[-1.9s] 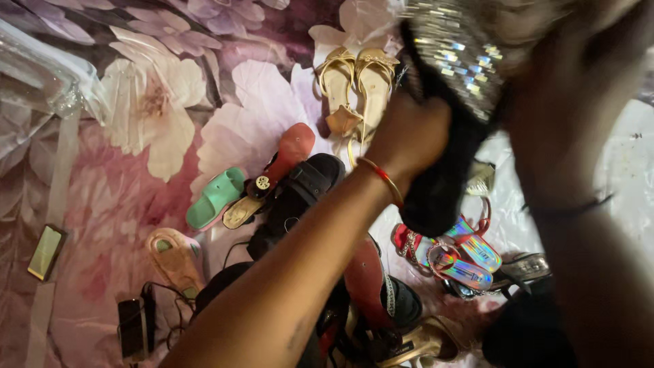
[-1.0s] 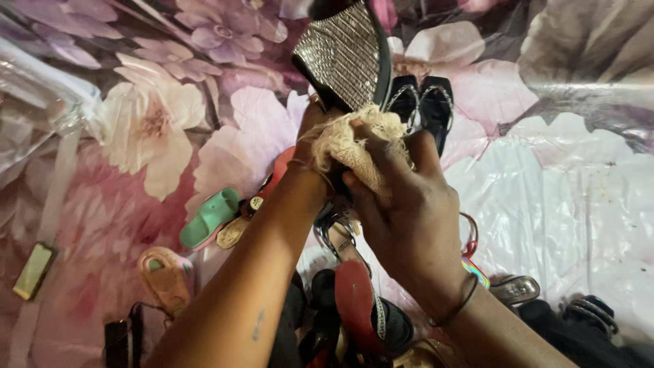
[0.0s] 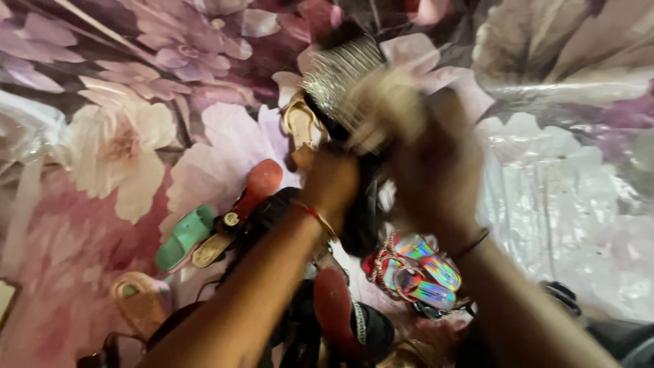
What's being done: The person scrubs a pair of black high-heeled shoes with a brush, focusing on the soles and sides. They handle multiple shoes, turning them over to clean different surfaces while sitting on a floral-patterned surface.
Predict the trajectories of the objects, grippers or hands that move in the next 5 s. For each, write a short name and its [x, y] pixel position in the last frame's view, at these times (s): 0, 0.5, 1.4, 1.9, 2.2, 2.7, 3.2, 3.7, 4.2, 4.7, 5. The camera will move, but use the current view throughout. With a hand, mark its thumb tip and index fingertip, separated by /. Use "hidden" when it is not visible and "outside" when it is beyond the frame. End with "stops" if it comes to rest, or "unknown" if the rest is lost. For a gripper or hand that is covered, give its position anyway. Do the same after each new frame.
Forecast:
black high-heeled mule with rhinestone band and red sole: [345, 102] [335, 100] [355, 120] [415, 161] [316, 84] [363, 133] [412, 163] [408, 102] [438, 114] [372, 209] [354, 165]
beige cleaning cloth: [386, 107] [370, 101] [450, 27] [495, 18] [356, 99] [422, 61] [467, 67] [477, 47] [621, 98] [417, 147] [416, 145]
left hand: [364, 173]/[364, 159] [344, 143]/[354, 144] [346, 150]/[354, 139] [385, 196]/[384, 193] [334, 139]/[348, 135] [363, 157]/[366, 153] [395, 183]/[382, 188] [365, 109]/[382, 92] [445, 134]/[458, 108] [428, 134]/[415, 84] [468, 155]/[455, 122]
right hand: [399, 120]/[415, 91] [362, 144]/[379, 102] [425, 56]/[457, 15] [485, 51]/[495, 35] [341, 163]/[352, 129] [391, 134]/[406, 99] [461, 72]/[488, 63] [448, 108]/[482, 44] [606, 81]/[605, 60] [548, 107]/[558, 83] [445, 142]/[458, 115]

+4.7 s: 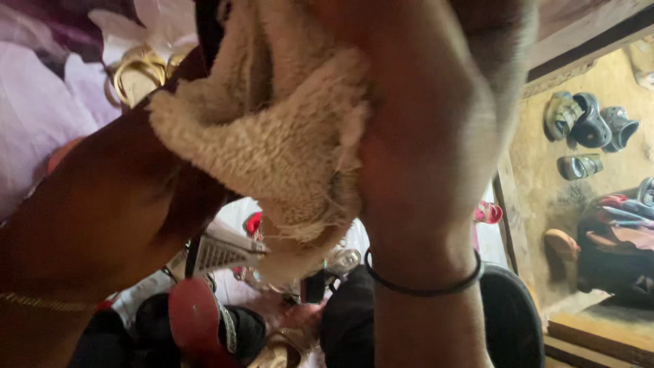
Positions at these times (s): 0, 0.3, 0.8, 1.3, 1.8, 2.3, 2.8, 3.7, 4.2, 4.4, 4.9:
black high-heeled mule with rhinestone band and red sole: [213, 220] [192, 151] [110, 160] [162, 143] [154, 137] [165, 216] [178, 25] [234, 152] [239, 176] [217, 155] [265, 187]
beige cleaning cloth: [276, 133] [274, 135] [221, 209] outside [233, 61] [187, 34] [162, 73] [376, 39] [344, 99] [335, 77] [391, 77]
left hand: [288, 125]/[274, 54] [330, 150]/[318, 109] [332, 177]/[326, 153] [144, 14]/[155, 2] [128, 80]/[154, 61] [236, 109]/[259, 95] [200, 72]/[220, 69] [206, 58]/[218, 71] [226, 106]/[245, 97] [195, 70]/[208, 71] [239, 111]/[261, 109]
right hand: [401, 109]/[409, 86] [307, 135]/[323, 104] [291, 84]/[310, 52] [203, 75]/[234, 35] [209, 131]/[226, 95] [152, 125]/[167, 79] [114, 144]/[121, 103] [349, 46]/[366, 24] [366, 61]/[360, 52] [321, 37]/outside [401, 35]/[387, 22]

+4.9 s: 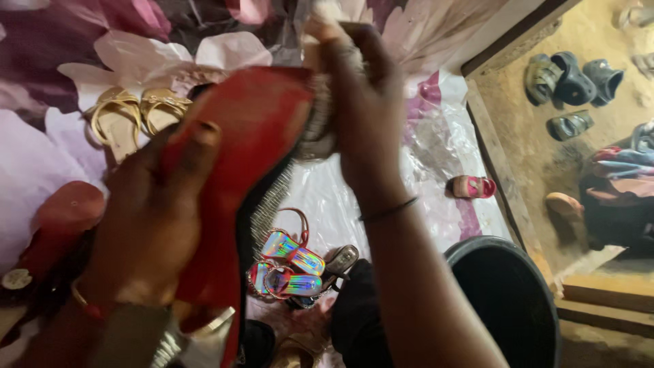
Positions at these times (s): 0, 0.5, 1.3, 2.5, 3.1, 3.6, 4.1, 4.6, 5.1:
black high-heeled mule with rhinestone band and red sole: [235, 194] [190, 192] [217, 197] [209, 200] [200, 186] [219, 187] [228, 205] [81, 98] outside
beige cleaning cloth: [325, 77] [244, 35] [296, 84] [291, 75] [295, 49] [293, 78] [314, 82] [80, 201] [64, 306]
left hand: [195, 131]/[219, 128] [161, 113]/[174, 110] [180, 129]/[191, 153] [168, 127]/[202, 141] [154, 123]/[194, 131] [171, 113]/[203, 109] [188, 148]/[220, 150] [41, 95]/[64, 97] outside
right hand: [322, 41]/[310, 31] [251, 79]/[255, 35] [298, 66]/[292, 44] [287, 48]/[289, 20] [298, 77]/[295, 48] [315, 35]/[309, 6] [336, 44]/[329, 32] [92, 218]/[95, 181] [110, 328]/[119, 278]

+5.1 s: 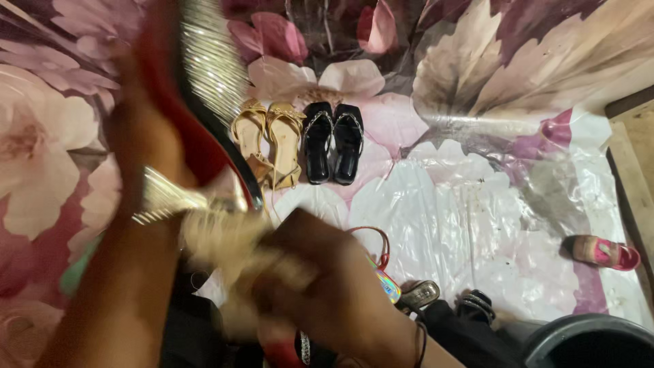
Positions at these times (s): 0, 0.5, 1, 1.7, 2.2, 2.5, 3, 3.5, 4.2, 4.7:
black high-heeled mule with rhinestone band and red sole: [199, 107] [245, 111] [370, 143] [384, 144] stops
black high-heeled mule with rhinestone band and red sole: hidden hidden hidden hidden outside outside outside [274, 367] [395, 222] [355, 192]
beige cleaning cloth: [233, 256] [303, 287] [379, 238] [367, 212] [337, 354] outside outside [334, 357] [477, 265] [345, 206]
left hand: [193, 58]/[218, 76] [169, 58]/[234, 58] [340, 201]/[334, 181] [346, 181]/[339, 164] [306, 168]/[303, 151] [295, 172]/[289, 161] [293, 220]/[290, 190] [239, 232]/[243, 201] [371, 230]/[385, 200] [367, 245]/[361, 176]
right hand: [258, 283]/[268, 247] [346, 214]/[295, 193] [386, 195]/[380, 190] [378, 192]/[385, 188] [317, 324]/[310, 325] [321, 343]/[317, 325] [297, 335]/[291, 322] [325, 328]/[314, 310] [470, 174]/[448, 163] [380, 174]/[387, 164]

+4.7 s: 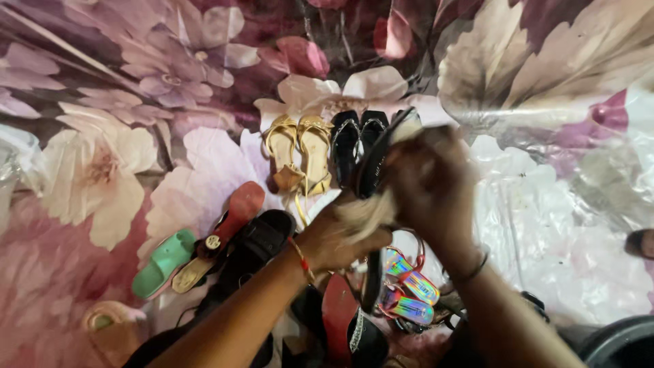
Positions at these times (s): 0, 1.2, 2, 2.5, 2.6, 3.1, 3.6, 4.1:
black high-heeled mule with rhinestone band and red sole: [376, 189] [395, 224] [387, 217] [385, 210] [387, 195] [305, 135] [300, 118] [323, 129]
beige cleaning cloth: [373, 204] [452, 131] [426, 139] [451, 120] [498, 118] [371, 151] [324, 175] [350, 202]
left hand: [395, 237]/[384, 175] [392, 247]/[400, 226] [378, 240]/[393, 178] [374, 233]/[388, 189] [368, 233]/[384, 176] [340, 174]/[331, 144] [331, 166]/[329, 142] [324, 165]/[327, 147]
right hand: [403, 172]/[408, 163] [431, 123]/[450, 103] [437, 149]/[440, 123] [462, 129]/[468, 111] [505, 118]/[505, 103] [362, 176]/[360, 134] [341, 226]/[328, 185] [348, 203]/[350, 189]

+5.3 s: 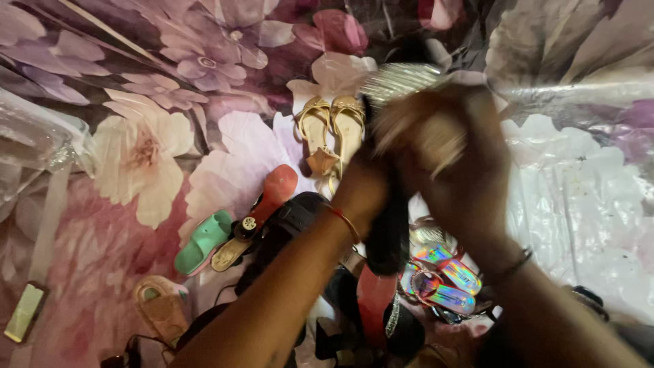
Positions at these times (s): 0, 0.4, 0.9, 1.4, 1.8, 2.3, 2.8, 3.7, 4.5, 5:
black high-heeled mule with rhinestone band and red sole: [396, 133] [359, 111] [399, 160] [426, 148] [390, 130] [365, 97] [373, 108] [378, 100] [403, 127] [386, 131]
beige cleaning cloth: [427, 133] [393, 157] [480, 102] [537, 66] [406, 149] [349, 213] [391, 204] [356, 202] [425, 151] [443, 125]
left hand: [397, 155]/[397, 136] [368, 135]/[372, 122] [383, 165]/[382, 137] [407, 161]/[402, 126] [383, 155]/[370, 139] [345, 129]/[338, 109] [351, 134]/[347, 122] [373, 151]/[362, 132] [396, 163]/[399, 149] [386, 175]/[388, 184]
right hand: [420, 143]/[439, 116] [384, 174]/[393, 141] [446, 99]/[466, 83] [502, 87]/[528, 56] [410, 152]/[405, 145] [340, 214]/[337, 187] [365, 199]/[374, 171] [359, 215]/[363, 184] [409, 151]/[419, 131] [423, 127]/[440, 103]

